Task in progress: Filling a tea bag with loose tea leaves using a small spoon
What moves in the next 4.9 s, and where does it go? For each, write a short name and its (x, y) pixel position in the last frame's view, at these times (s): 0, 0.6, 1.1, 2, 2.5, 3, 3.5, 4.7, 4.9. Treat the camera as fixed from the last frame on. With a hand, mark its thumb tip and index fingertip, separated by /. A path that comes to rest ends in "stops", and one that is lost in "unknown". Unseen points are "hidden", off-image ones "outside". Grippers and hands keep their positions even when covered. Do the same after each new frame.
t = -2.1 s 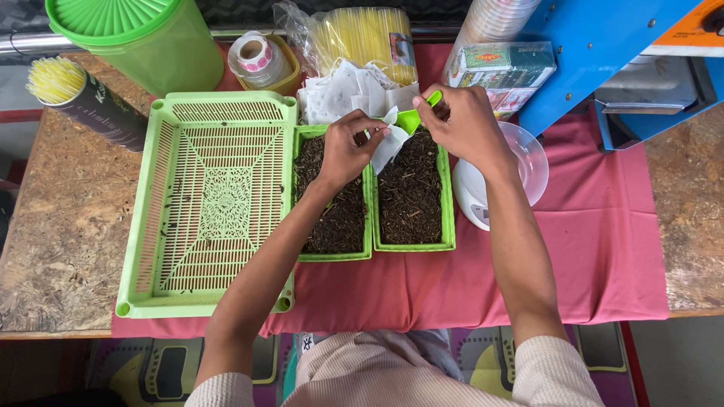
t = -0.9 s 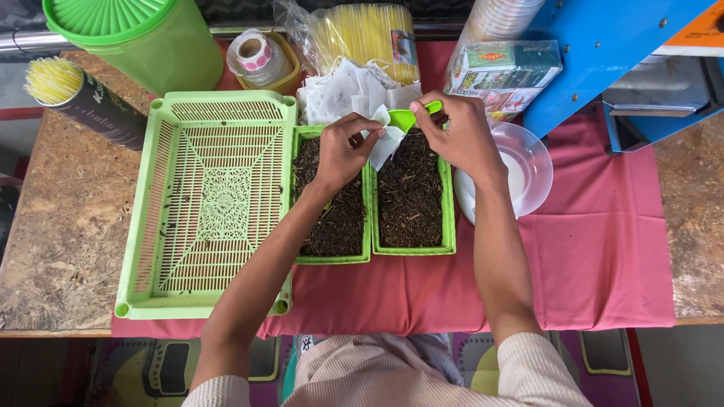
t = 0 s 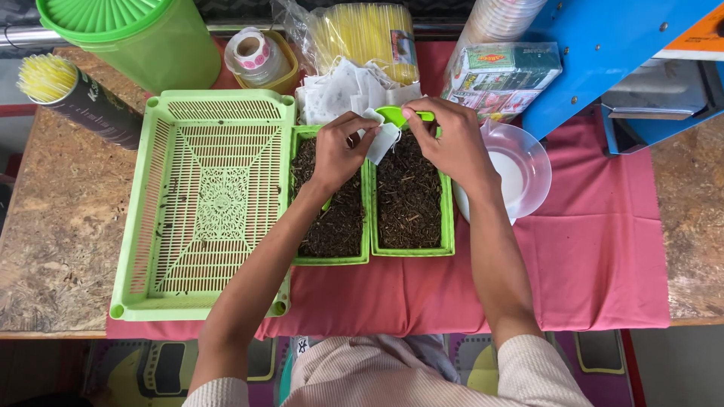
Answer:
small green plastic spoon: (404, 115) (423, 101) (443, 121) (422, 132) (418, 136) (424, 135) (430, 130) (436, 123) (437, 124)
right hand: (410, 109)/(399, 110) (440, 89)/(432, 97) (449, 106)/(452, 114) (430, 126)/(421, 132) (424, 129)/(417, 134) (429, 126)/(422, 130) (442, 117)/(434, 123) (452, 105)/(445, 113) (454, 103)/(448, 112)

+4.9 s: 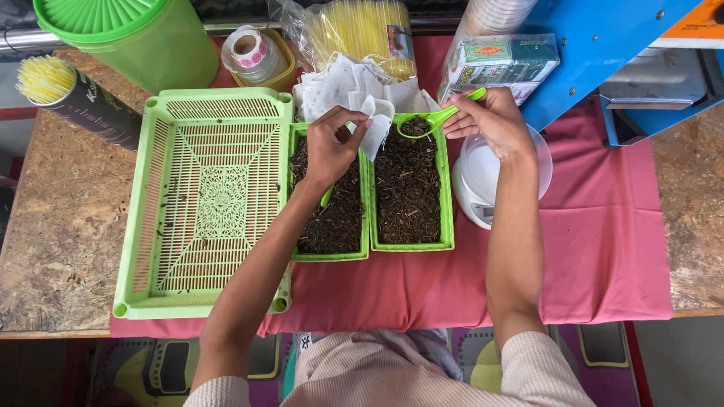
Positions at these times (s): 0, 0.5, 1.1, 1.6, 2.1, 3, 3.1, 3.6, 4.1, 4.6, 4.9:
white tea bag: (376, 128) (382, 139) (385, 142) (387, 143) (385, 139) (381, 137) (382, 135) (381, 135) (369, 124) (369, 120) (368, 131)
small green plastic spoon: (434, 119) (437, 109) (429, 111) (411, 110) (407, 111) (406, 110) (407, 109) (418, 99) (420, 138) (412, 136) (410, 136)
left hand: (365, 121)/(368, 117) (374, 130)/(378, 128) (384, 135)/(385, 131) (386, 134)/(385, 130) (383, 131)/(383, 126) (375, 127)/(376, 125) (375, 127)/(377, 125) (377, 126)/(376, 124) (362, 112)/(359, 109) (356, 107)/(354, 104) (357, 115)/(360, 106)
right hand: (451, 98)/(445, 107) (454, 88)/(446, 99) (435, 89)/(431, 102) (405, 98)/(408, 114) (401, 99)/(412, 118) (417, 99)/(411, 109) (417, 98)/(410, 108) (425, 92)/(420, 86) (434, 127)/(439, 125) (436, 132)/(423, 106) (378, 162)/(372, 126)

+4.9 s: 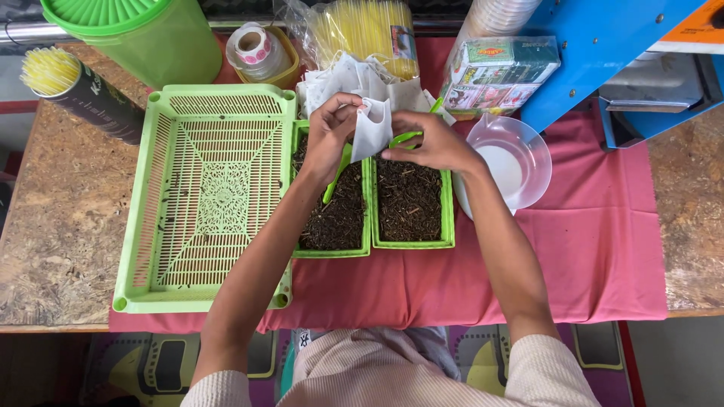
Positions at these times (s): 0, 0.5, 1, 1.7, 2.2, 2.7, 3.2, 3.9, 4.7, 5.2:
white tea bag: (371, 128) (381, 101) (384, 83) (394, 105) (391, 99) (406, 80) (391, 72) (391, 91) (387, 91) (379, 81)
left hand: (361, 112)/(364, 103) (351, 94)/(371, 96) (375, 118)/(364, 102) (375, 122)/(375, 115) (378, 114)/(375, 106) (389, 98)/(391, 91) (375, 84)/(373, 83) (378, 115)/(378, 111) (373, 112)/(375, 107) (373, 109)/(376, 93)
right hand: (381, 158)/(376, 123) (382, 136)/(379, 122) (407, 112)/(407, 106) (404, 119)/(401, 110) (408, 114)/(409, 107) (419, 102)/(422, 98) (407, 92)/(410, 86) (409, 107)/(409, 101) (402, 110)/(403, 105) (403, 118)/(401, 105)

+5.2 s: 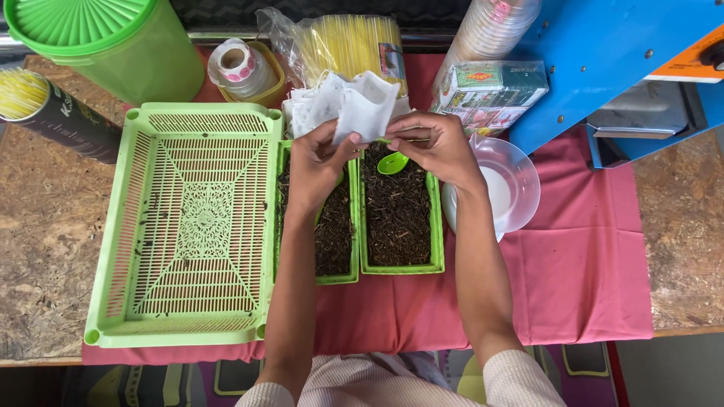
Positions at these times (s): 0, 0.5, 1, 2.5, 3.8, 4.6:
white tea bag: (365, 109) (375, 121) (384, 142) (364, 143) (386, 139) (383, 148)
left hand: (360, 138)/(362, 122) (352, 142)/(351, 134) (370, 167)/(369, 131) (370, 157)/(369, 139) (372, 159)/(375, 148) (366, 153)/(358, 149)
right hand: (391, 145)/(388, 132) (387, 142)/(392, 134) (391, 160)/(388, 149) (379, 170)/(375, 150) (390, 167)/(386, 146) (383, 164)/(392, 147)

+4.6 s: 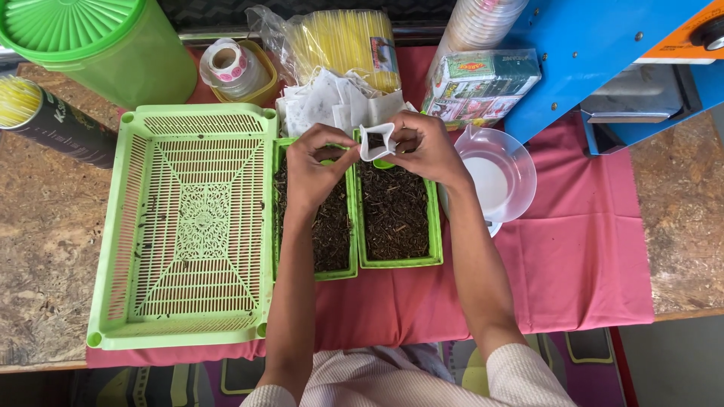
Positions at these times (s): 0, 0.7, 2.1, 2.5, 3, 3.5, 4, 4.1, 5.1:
white tea bag: (377, 142) (376, 129) (385, 125) (379, 142) (378, 146) (360, 142) (357, 140) (353, 136) (345, 130)
left hand: (360, 149)/(352, 145) (373, 146)/(366, 116) (370, 119)/(370, 107) (371, 133)/(366, 122) (367, 133)/(368, 121) (349, 130)/(352, 118) (346, 130)/(348, 119) (343, 126)/(344, 115) (335, 119)/(333, 108)
right hand: (378, 158)/(386, 141) (389, 134)/(380, 121) (396, 127)/(398, 125) (396, 125)/(392, 121) (393, 129)/(387, 120) (402, 138)/(411, 129) (392, 136)/(397, 122) (390, 135)/(394, 124) (389, 125)/(393, 106)

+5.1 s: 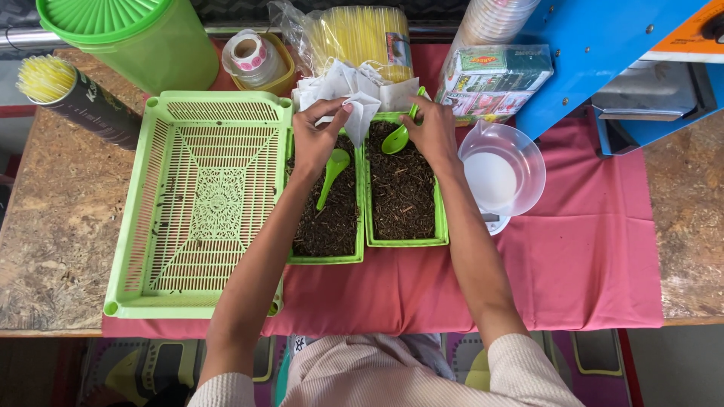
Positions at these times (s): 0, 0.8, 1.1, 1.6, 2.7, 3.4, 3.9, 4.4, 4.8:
white tea bag: (359, 118) (366, 124) (376, 128) (381, 125) (368, 126) stops
small green plastic spoon: (403, 132) (436, 135) (429, 134) (427, 130) (426, 120) (424, 127) (443, 155) (433, 144) (423, 133)
left hand: (349, 107)/(348, 96) (356, 114)/(355, 104) (369, 119)/(371, 107) (373, 116)/(376, 103) (358, 118)/(359, 107) stops
right hand: (401, 117)/(406, 99) (438, 115)/(435, 112) (431, 116)/(429, 113) (431, 122)/(437, 129) (437, 116)/(433, 118) (435, 115)/(434, 121) (447, 133)/(457, 153) (435, 133)/(443, 147) (427, 131)/(424, 135)

